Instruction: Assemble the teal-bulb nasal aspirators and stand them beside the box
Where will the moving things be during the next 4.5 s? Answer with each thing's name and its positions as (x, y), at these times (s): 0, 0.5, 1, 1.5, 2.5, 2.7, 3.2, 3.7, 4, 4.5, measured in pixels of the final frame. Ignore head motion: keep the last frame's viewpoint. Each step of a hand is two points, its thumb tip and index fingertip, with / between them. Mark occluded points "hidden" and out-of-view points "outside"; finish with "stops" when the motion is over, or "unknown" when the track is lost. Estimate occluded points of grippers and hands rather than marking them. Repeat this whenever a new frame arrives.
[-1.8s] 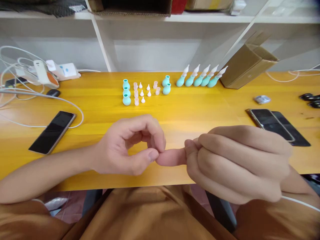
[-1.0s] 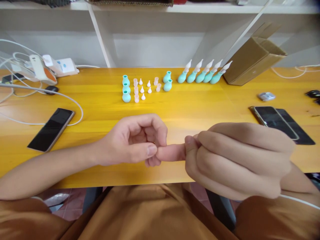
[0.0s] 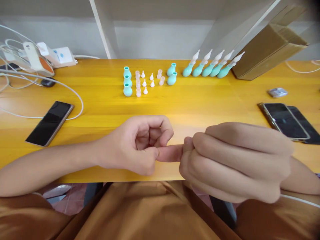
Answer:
white nozzle tip: (146, 91) (146, 91) (146, 91) (146, 91) (146, 91) (134, 89) (153, 112) (151, 117) hidden hidden
small translucent ring: hidden hidden hidden hidden hidden hidden hidden (149, 138) (146, 125) (144, 120)
left hand: (166, 165)/(158, 147) (162, 156)/(153, 142) (162, 162)/(155, 146) (150, 126)/(149, 120) (133, 115)/(134, 119) (134, 118)/(135, 122) (145, 133)/(150, 133) (148, 137)/(148, 138) (146, 127)/(143, 126) (146, 121)/(140, 119)
right hand: (183, 151)/(196, 159) (169, 154)/(190, 159) (172, 154)/(191, 158) (170, 123)/(188, 126) (157, 97)/(149, 96) (154, 97)/(141, 92) (165, 110)/(154, 109) (163, 114)/(154, 114) (160, 115)/(153, 112) (157, 119)/(151, 117)

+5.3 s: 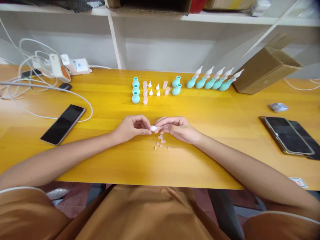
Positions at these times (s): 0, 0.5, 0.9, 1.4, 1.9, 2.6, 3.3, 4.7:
white nozzle tip: (154, 128) (155, 128) (155, 130) (155, 132) (156, 129) (163, 119) hidden hidden
clear plastic chamber: (146, 101) (146, 101) (146, 101) (146, 101) (146, 101) (146, 101) (166, 129) (170, 118)
left hand: (154, 133)/(148, 129) (154, 131)/(149, 127) (154, 133)/(150, 130) (155, 134)/(150, 132) (153, 129)/(149, 128) (149, 100)/(148, 99) (163, 130)/(163, 126) (159, 136)/(155, 135)
right hand: (164, 127)/(158, 127) (162, 127)/(157, 127) (160, 130)/(156, 129) (158, 133)/(156, 130) (158, 129)/(157, 127) (166, 120)/(163, 117) (165, 125)/(160, 121) (171, 115)/(165, 111)

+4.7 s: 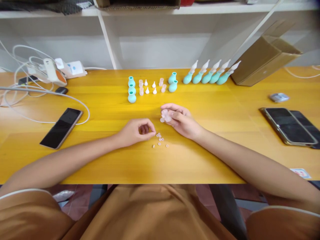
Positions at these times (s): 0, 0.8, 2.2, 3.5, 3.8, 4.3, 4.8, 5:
clear plastic chamber: (166, 116) (160, 125) (159, 126) (159, 129) (159, 129) (158, 129) (179, 105) (177, 107)
small translucent valve cap: (155, 133) (154, 128) (155, 126) (155, 128) (155, 129) (155, 128) (175, 105) (172, 106)
left hand: (156, 135)/(153, 134) (156, 130)/(151, 127) (156, 128)/(152, 126) (158, 131)/(151, 128) (158, 132)/(151, 128) (157, 130)/(151, 127) (154, 126)/(153, 126) (158, 124)/(161, 120)
right hand: (167, 113)/(162, 109) (160, 123)/(156, 120) (159, 125)/(157, 121) (159, 127)/(155, 123) (160, 127)/(156, 123) (160, 128)/(157, 123) (177, 101)/(176, 99) (175, 103)/(174, 100)

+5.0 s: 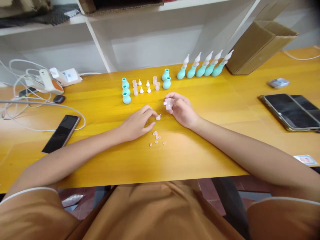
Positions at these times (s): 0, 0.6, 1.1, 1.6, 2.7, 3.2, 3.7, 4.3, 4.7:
white nozzle tip: (158, 117) (154, 116) (150, 115) (151, 117) stops
clear plastic chamber: (169, 104) (164, 109) (157, 116) (159, 118) (154, 117) (155, 118) stops
small translucent valve cap: (165, 103) (160, 108) hidden hidden hidden hidden hidden hidden hidden
left hand: (153, 123)/(156, 118) (152, 120)/(155, 119) (153, 116)/(148, 112) (154, 120)/(150, 116) (154, 118)/(150, 116) (154, 120)/(151, 117) (153, 120)/(149, 120) stops
right hand: (167, 101)/(166, 98) (161, 109)/(163, 103) (157, 121)/(154, 112) (158, 121)/(152, 113) (156, 123)/(153, 120) (156, 123)/(152, 120) (155, 122)/(153, 117) stops

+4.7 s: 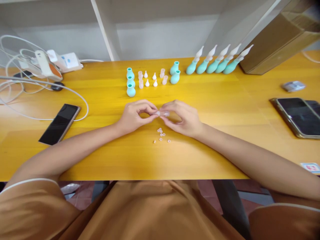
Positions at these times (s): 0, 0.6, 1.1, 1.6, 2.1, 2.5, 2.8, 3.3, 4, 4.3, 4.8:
white nozzle tip: (158, 113) (151, 110) (159, 105) (170, 91) (168, 92) (167, 95) (166, 99) (163, 104) (165, 111) (166, 112) (170, 119)
clear plastic chamber: (165, 114) (156, 107) (160, 103) (164, 99) (161, 98) (158, 99) (157, 102) (157, 105) (159, 110) (160, 110) (164, 117)
teal rubber bulb: (131, 91) (131, 91) (131, 91) (131, 91) (130, 92) (142, 103) (144, 106) (143, 104) (146, 108) (147, 109) (152, 115)
small translucent valve cap: hidden hidden hidden hidden hidden hidden hidden (157, 102) (161, 107) (163, 109) (167, 117)
left hand: (157, 116)/(155, 117) (155, 112)/(150, 106) (152, 109)/(150, 106) (125, 88)/(120, 82) (132, 95)/(125, 91) (143, 108)/(142, 102) (146, 110)/(145, 103) (145, 109)/(145, 102) (148, 114)/(148, 106) (149, 117)/(150, 107) (151, 122)/(154, 112)
right hand: (162, 118)/(158, 113) (160, 122)/(152, 117) (163, 117)/(153, 112) (168, 104)/(162, 97) (169, 107)/(161, 96) (170, 106)/(162, 101) (168, 107)/(161, 106) (164, 113)/(156, 112) (161, 121)/(153, 121) (160, 123)/(159, 126) (160, 128)/(169, 125)

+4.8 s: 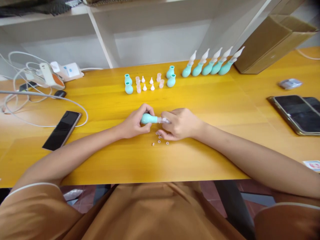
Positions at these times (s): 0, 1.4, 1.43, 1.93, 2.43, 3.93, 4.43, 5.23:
white nozzle tip: (167, 121) (169, 124) (169, 124) (168, 110) (168, 112) (181, 57) hidden hidden
clear plastic chamber: (162, 120) (164, 124) (164, 124) (161, 112) (163, 115) (180, 63) hidden hidden
teal rubber bulb: (149, 119) (152, 126) (152, 126) (148, 116) (151, 122) (178, 71) (177, 71) (175, 73)
small translucent valve cap: (164, 119) (165, 122) (165, 122) (161, 110) (164, 116) hidden hidden hidden
left hand: (149, 125)/(151, 116) (152, 132)/(156, 124) (152, 132)/(156, 124) (150, 120)/(149, 111) (154, 123)/(154, 121) (151, 122)/(157, 119) stops
right hand: (158, 131)/(167, 128) (167, 130)/(175, 139) (167, 130)/(175, 139) (174, 117)/(171, 127) (167, 101)/(177, 116) (177, 50)/(188, 51) unknown

